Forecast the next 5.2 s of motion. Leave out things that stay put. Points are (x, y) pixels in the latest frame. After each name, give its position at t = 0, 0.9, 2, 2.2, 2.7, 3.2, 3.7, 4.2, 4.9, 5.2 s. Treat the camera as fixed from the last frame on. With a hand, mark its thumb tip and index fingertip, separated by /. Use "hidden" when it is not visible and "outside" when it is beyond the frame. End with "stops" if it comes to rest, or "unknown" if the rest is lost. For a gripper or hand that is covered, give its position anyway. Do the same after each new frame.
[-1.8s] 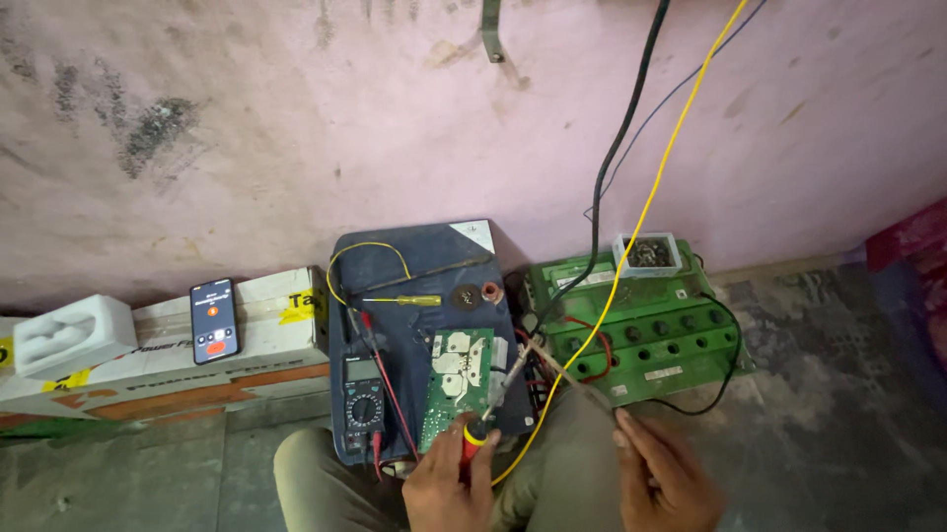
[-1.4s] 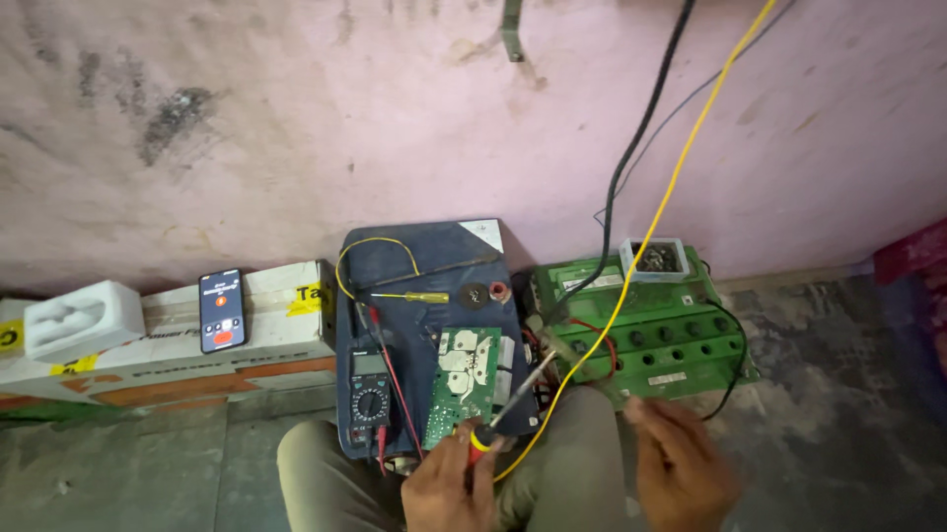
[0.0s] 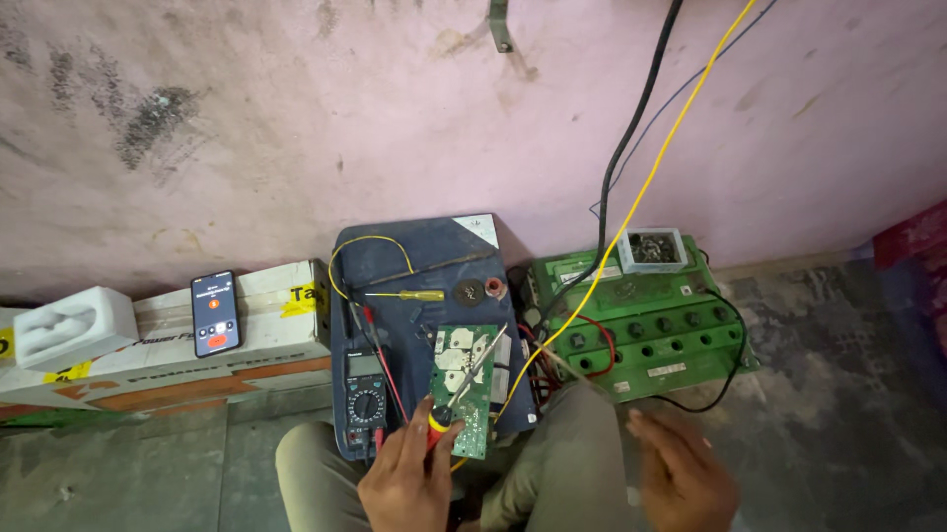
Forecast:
red and yellow soldering iron: (440, 420) (466, 434) (478, 435) (479, 437) (486, 441) (491, 442) (463, 427) (484, 442) (490, 451) (489, 448)
thin metal file: (595, 387) (561, 394) (548, 407) (549, 408) (558, 381) (545, 397) (591, 378) (534, 384) (561, 381) (567, 359)
left hand: (460, 424)/(427, 398) (479, 443)/(450, 432) (491, 444)/(463, 432) (492, 444)/(464, 432) (499, 451)/(472, 435) (500, 453)/(474, 436) (474, 437)/(455, 421) (493, 455)/(483, 432) (499, 465)/(487, 439) (498, 462)/(490, 438)
right hand: (646, 433)/(641, 417) (605, 426)/(615, 412) (584, 433)/(591, 418) (583, 430)/(590, 415) (592, 416)/(604, 401) (581, 422)/(590, 408) (618, 399)/(628, 387) (604, 395)/(591, 379) (627, 389)/(622, 379) (635, 385)/(623, 366)

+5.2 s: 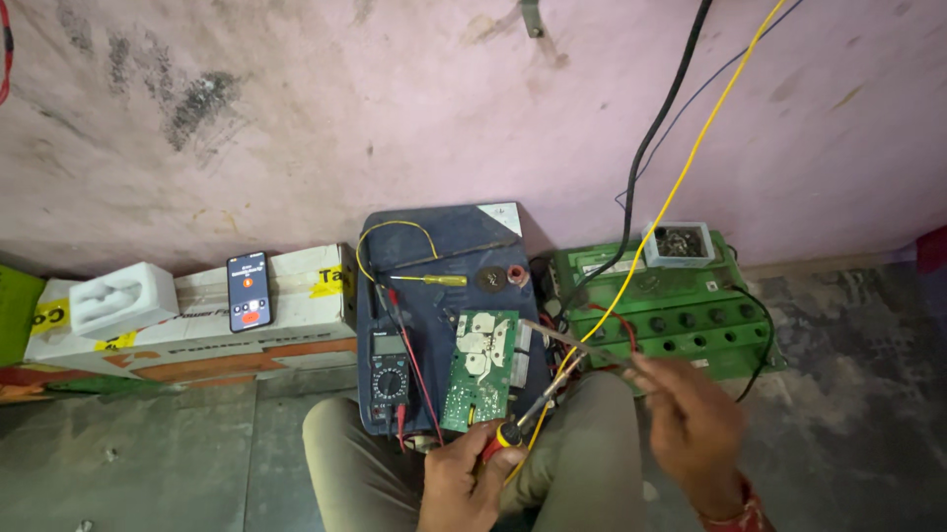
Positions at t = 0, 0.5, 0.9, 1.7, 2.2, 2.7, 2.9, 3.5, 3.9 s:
thin metal file: (589, 349) (643, 336) (598, 369) (661, 328) (548, 386) (591, 327) (578, 378) (566, 384) (638, 362)
left hand: (517, 448)/(510, 425) (518, 451)/(509, 427) (516, 455)/(507, 428) (506, 439)/(511, 434) (505, 436)/(517, 441) (492, 435)/(517, 444) (493, 435)/(517, 446) (493, 422)/(515, 434) (491, 366)/(508, 378)
right hand: (658, 376)/(646, 357) (697, 357)/(688, 334) (656, 380)/(644, 375) (685, 355)/(682, 340) (624, 400)/(608, 383) (634, 374)/(630, 348) (627, 397)/(616, 370) (620, 403)/(604, 378) (616, 368)/(612, 355)

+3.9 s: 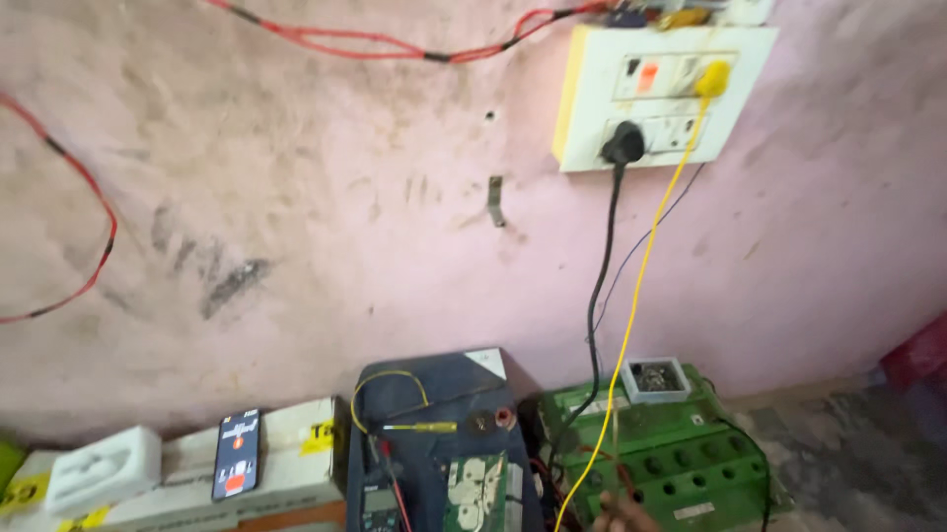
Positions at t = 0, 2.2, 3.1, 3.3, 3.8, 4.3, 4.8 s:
red and yellow soldering iron: hidden outside outside (588, 513) (608, 529) outside (674, 526)
thin metal file: (616, 465) (506, 206) hidden hidden (498, 182) stops
green circuit board with heat sinks: (462, 480) (462, 480) (462, 480) (454, 474) (460, 489) (453, 481) (452, 499)
left hand: (474, 467)/(490, 480) outside outside/(490, 523) (476, 526)/(429, 485) (485, 509)/(427, 480) (456, 524)/(425, 455) outside/(427, 463)
right hand: (594, 471)/(590, 459) (494, 222)/(505, 198) outside outside outside outside outside/(657, 528)

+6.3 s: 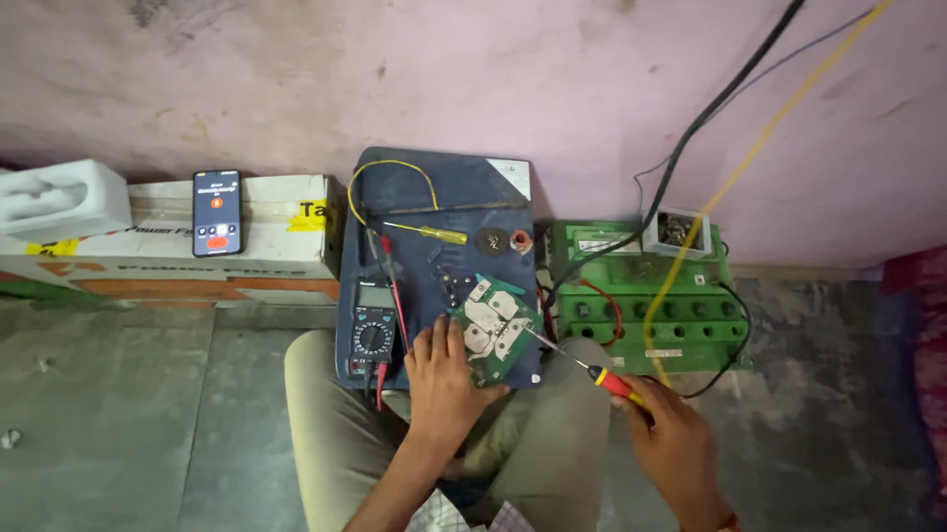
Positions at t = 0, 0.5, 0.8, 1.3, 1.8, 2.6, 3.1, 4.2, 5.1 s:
red and yellow soldering iron: (601, 375) (582, 367) (582, 368) (581, 369) (578, 366) (577, 365) (575, 369) (620, 372) (848, 397)
green circuit board with heat sinks: (485, 334) (478, 331) (476, 331) (475, 332) (475, 333) (475, 333) (474, 332) (474, 335) (477, 352)
left hand: (503, 391)/(454, 317) (499, 389)/(444, 320) (499, 390)/(445, 320) (500, 392)/(445, 324) (500, 393)/(444, 324) (499, 392)/(445, 325) (498, 393)/(445, 326) (500, 391)/(438, 324) (471, 358)/(430, 329)
right hand: (617, 401)/(629, 375) (602, 390)/(605, 361) (604, 390)/(607, 366) (600, 390)/(606, 366) (598, 395)/(597, 364) (600, 398)/(591, 357) (599, 404)/(590, 365) (633, 397)/(640, 369) (745, 444)/(755, 426)

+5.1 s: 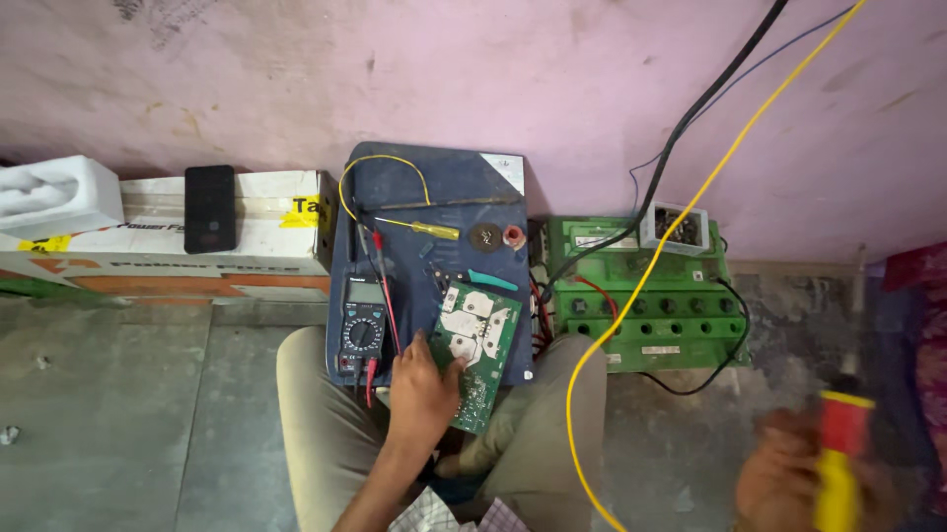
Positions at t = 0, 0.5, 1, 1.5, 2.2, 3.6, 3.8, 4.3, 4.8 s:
red and yellow soldering iron: (846, 402) (799, 405) (669, 393) (760, 411) (586, 402) (559, 398) (560, 398) (554, 400) (551, 398)
green circuit board with heat sinks: (469, 355) (484, 361) (511, 364) (552, 368) (492, 352) (471, 357) (471, 357) (474, 357) (480, 359)
left hand: (462, 360)/(421, 332) (468, 369)/(457, 351) (509, 374)/(499, 361) (555, 449)/(567, 401) (471, 356)/(464, 349) (414, 351)/(433, 352) (428, 358)/(437, 354) (453, 360)/(446, 346) (465, 358)/(455, 350)
right hand: (741, 449)/(752, 431) (771, 452)/(779, 437) (693, 425)/(691, 404) (792, 448)/(778, 434) (594, 436)/(611, 413) (569, 426)/(579, 407) (570, 427)/(580, 408) (566, 429)/(575, 409) (562, 423)/(570, 403)

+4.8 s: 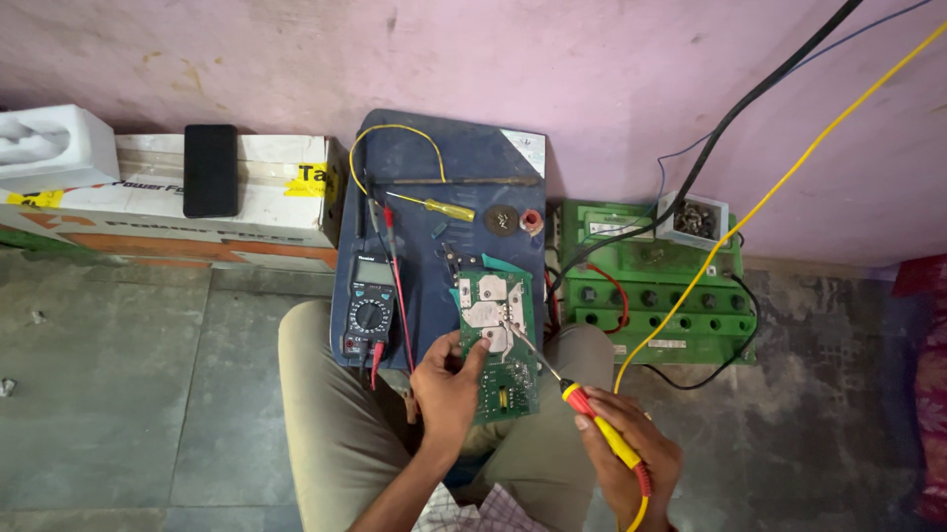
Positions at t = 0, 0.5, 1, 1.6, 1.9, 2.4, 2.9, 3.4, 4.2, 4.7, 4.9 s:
red and yellow soldering iron: (571, 392) (569, 391) (600, 391) (667, 390) (683, 404) (643, 381) (634, 392) (621, 392) stops
green circuit board with heat sinks: (497, 344) (498, 344) (513, 331) (526, 343) (517, 327) (544, 319) (563, 343) (551, 349) stops
left hand: (482, 343)/(472, 334) (486, 342)/(475, 337) (512, 346)/(501, 341) (547, 374)/(545, 366) (537, 359)/(535, 352) (565, 337)/(547, 328) (545, 325)/(544, 312) (553, 312)/(557, 293) stops
right hand: (581, 418)/(592, 399) (581, 420)/(591, 401) (618, 418)/(624, 402) (690, 415)/(691, 400) (703, 429)/(706, 418) (672, 403)/(664, 389) (661, 413)/(651, 400) (649, 414)/(639, 404) stops

